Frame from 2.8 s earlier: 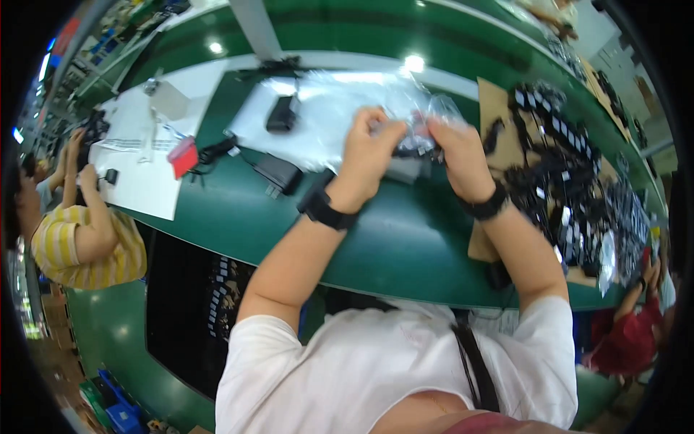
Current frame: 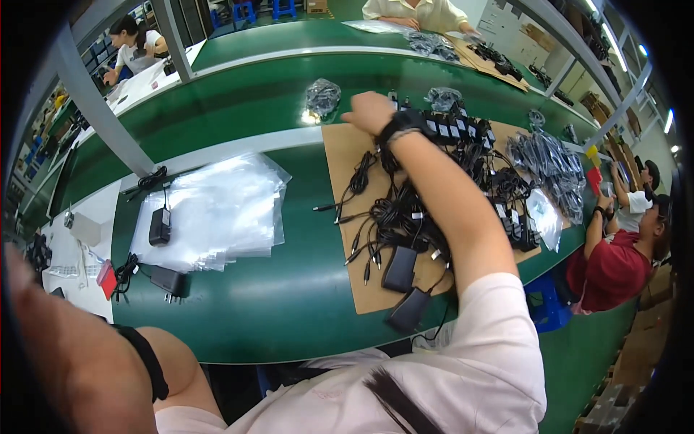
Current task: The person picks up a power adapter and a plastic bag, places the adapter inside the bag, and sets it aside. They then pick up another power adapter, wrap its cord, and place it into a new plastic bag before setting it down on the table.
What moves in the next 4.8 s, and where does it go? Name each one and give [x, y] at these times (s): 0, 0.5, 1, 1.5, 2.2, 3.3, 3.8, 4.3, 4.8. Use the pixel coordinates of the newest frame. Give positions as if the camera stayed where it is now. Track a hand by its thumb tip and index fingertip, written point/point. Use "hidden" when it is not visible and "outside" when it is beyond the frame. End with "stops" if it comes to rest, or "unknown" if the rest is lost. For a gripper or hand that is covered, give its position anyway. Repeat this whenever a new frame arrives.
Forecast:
black adapter in clear bag: [444, 100] [456, 100] [454, 95] [466, 107] stops
black power adapter with cord: hidden [417, 120] [417, 120] [408, 112] [451, 73] [59, 233] [252, 215] [244, 223] [231, 233]
right hand: [350, 116]/[360, 112] [462, 111]/[467, 102] [454, 103]/[450, 98] [401, 104]/[404, 98] [455, 71]/[460, 50] [275, 208]/[269, 156] [303, 182]/[287, 176] [295, 222]/[269, 184] [304, 191]/[288, 209]

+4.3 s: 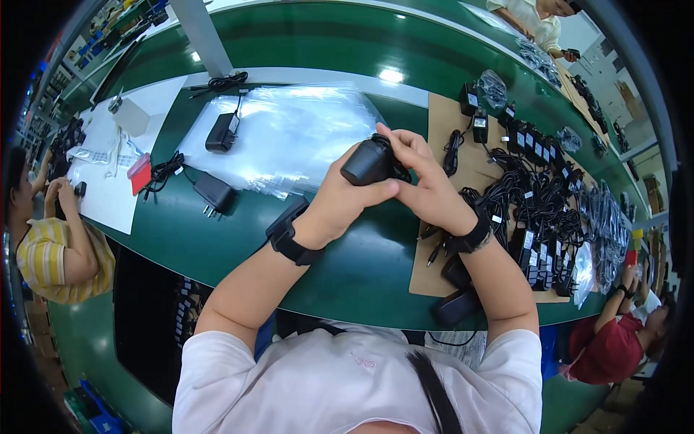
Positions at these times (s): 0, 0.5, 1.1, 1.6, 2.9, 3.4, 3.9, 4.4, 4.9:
black power adapter with cord: [369, 163] [351, 168] [351, 169] [385, 153] [393, 143] [363, 166] [377, 137] [364, 105] [342, 133]
clear plastic bag: hidden hidden hidden hidden [341, 182] [354, 176] [375, 104] [382, 82] [378, 143]
left hand: [394, 180]/[391, 149] [381, 181]/[381, 141] [388, 176]/[388, 137] [322, 156]/[305, 128] [361, 185]/[336, 160] [338, 142]/[336, 150] [391, 160]/[383, 162] [418, 152]/[403, 140] [355, 125]/[363, 124]
right hand: [391, 179]/[381, 129] [412, 150]/[388, 162] [393, 182]/[398, 147] [406, 159]/[404, 147] [424, 134]/[392, 141] [380, 170]/[395, 132] [389, 152]/[384, 152] [390, 120]/[392, 84] [369, 152]/[379, 117]

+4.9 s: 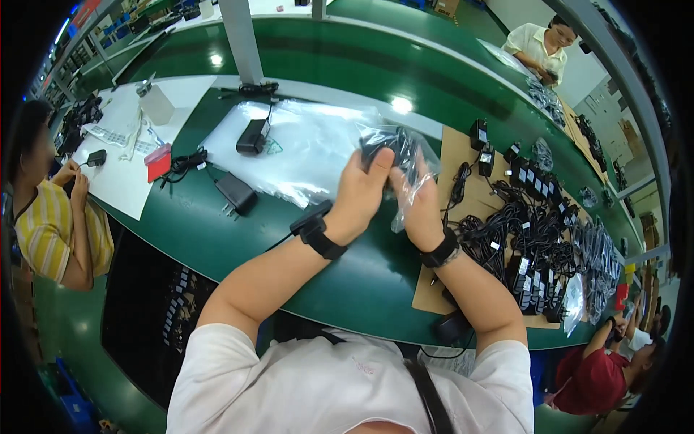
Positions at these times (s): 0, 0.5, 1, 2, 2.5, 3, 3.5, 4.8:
black power adapter with cord: [383, 150] [364, 160] [341, 144] [385, 189] [388, 186] [377, 155] [439, 90] [455, 102]
clear plastic bag: [399, 165] [386, 172] [383, 143] [395, 174] [396, 177] [377, 149] [439, 89] [455, 102]
black power adapter with cord: [478, 136] [478, 136] [478, 136] [478, 136] [478, 136] [478, 136] [478, 136] [331, 66]
left hand: [383, 146]/[387, 146] [386, 170]/[389, 161] [370, 155]/[367, 145] [375, 165]/[378, 168] [367, 161]/[368, 169] [329, 133]/[327, 138] [312, 122]/[302, 117] [327, 53]/[345, 44]
right hand: [391, 172]/[403, 142] [385, 189]/[395, 155] [436, 153]/[446, 131] [411, 164]/[396, 168] [416, 156]/[390, 157] [399, 108]/[382, 119] [414, 89]/[420, 82] [376, 179]/[401, 110]

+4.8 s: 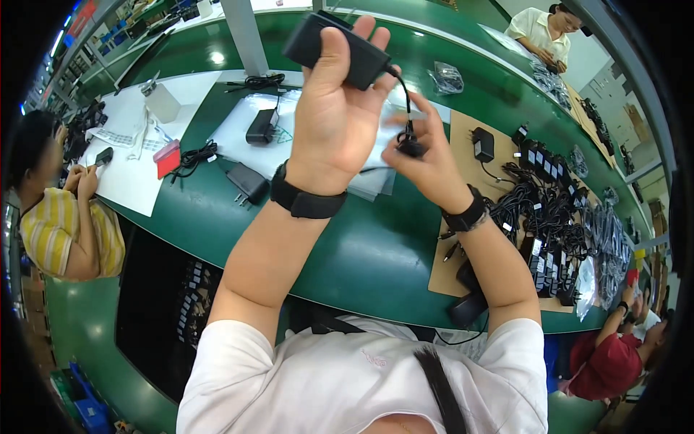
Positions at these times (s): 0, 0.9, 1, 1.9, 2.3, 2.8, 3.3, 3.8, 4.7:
black power adapter with cord: [336, 51] [383, 150] [381, 147] [387, 157] [381, 179] [383, 158] [438, 113] [435, 115] [430, 118]
left hand: [333, 35]/[350, 28] [401, 152]/[389, 126] [398, 151]/[388, 125] [400, 172]/[399, 133] [390, 167]/[383, 137] [397, 166]/[388, 134] [357, 140]/[336, 110] [317, 150]/[300, 152] [300, 137]/[289, 113]
right hand: [389, 160]/[409, 92] [418, 149]/[419, 117] [417, 147]/[420, 113] [405, 161]/[401, 123] [425, 156]/[408, 162] [420, 165]/[412, 143] [448, 123]/[433, 125] [448, 120]/[438, 128] [442, 123]/[433, 129]

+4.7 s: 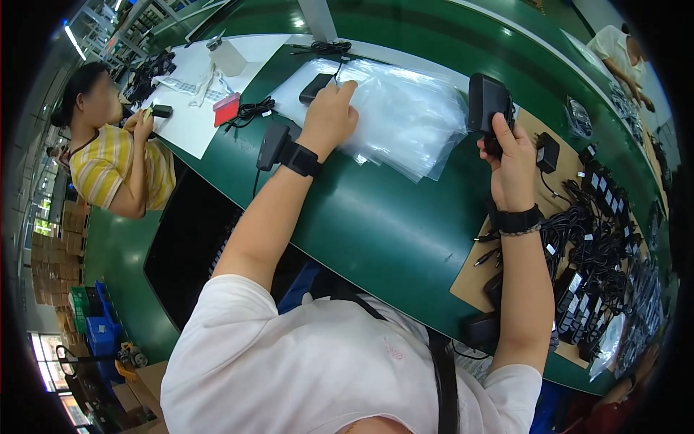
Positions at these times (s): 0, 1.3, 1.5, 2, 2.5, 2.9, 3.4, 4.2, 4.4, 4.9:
black power adapter with cord: [489, 106] [459, 106] [463, 121] [420, 167] [435, 93] [443, 89] [420, 106] [391, 104] [418, 125] [434, 157]
clear plastic bag: [385, 117] [411, 150] [432, 164] [413, 135] [431, 79] [456, 97] [437, 126] [435, 114] [448, 133] [437, 129]
left hand: [357, 105]/[347, 80] [446, 171]/[420, 164] [447, 176]/[419, 178] [423, 131]/[416, 134] [454, 149]/[444, 137] [443, 90]/[408, 53] [435, 119]/[442, 118] [418, 122]/[422, 108] [428, 134]/[440, 113] [440, 142]/[431, 142]
right hand: [500, 114]/[492, 119] [484, 114]/[463, 117] [480, 123]/[471, 126] [434, 188]/[435, 156] [443, 115]/[457, 92] [449, 117]/[466, 86] [433, 134]/[454, 99] [483, 120]/[480, 106] [507, 108]/[503, 94] [463, 96]/[467, 76]

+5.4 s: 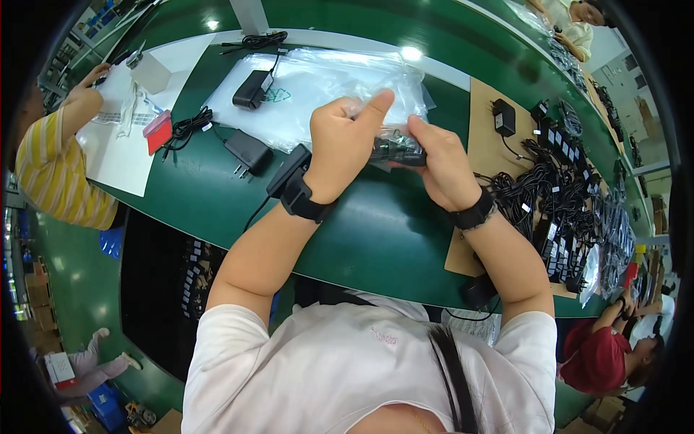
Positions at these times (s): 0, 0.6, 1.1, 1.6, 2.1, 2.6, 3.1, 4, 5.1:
black power adapter with cord: [395, 149] [403, 143] [452, 36] [480, 54] stops
clear plastic bag: [393, 124] [406, 135] [449, 35] [480, 54] stops
black power adapter with cord: [504, 117] [504, 117] [504, 117] [504, 117] [482, 92] [361, 1] [416, 120] [376, 125] [417, 103]
left hand: [387, 98]/[370, 128] [387, 101]/[368, 120] [333, 67]/[323, 68] [351, 81]/[342, 89] [434, 115]/[424, 99] outside [439, 126]/[431, 112] [415, 134]/[413, 102] [434, 117]/[432, 100]
right hand: [416, 116]/[396, 128] [422, 131]/[425, 98] [463, 36]/[453, 23] [480, 67]/[495, 60] [503, 102]/[483, 85] [457, 129]/[464, 112] [437, 130]/[436, 87] [432, 119]/[408, 134] [432, 124]/[431, 97]

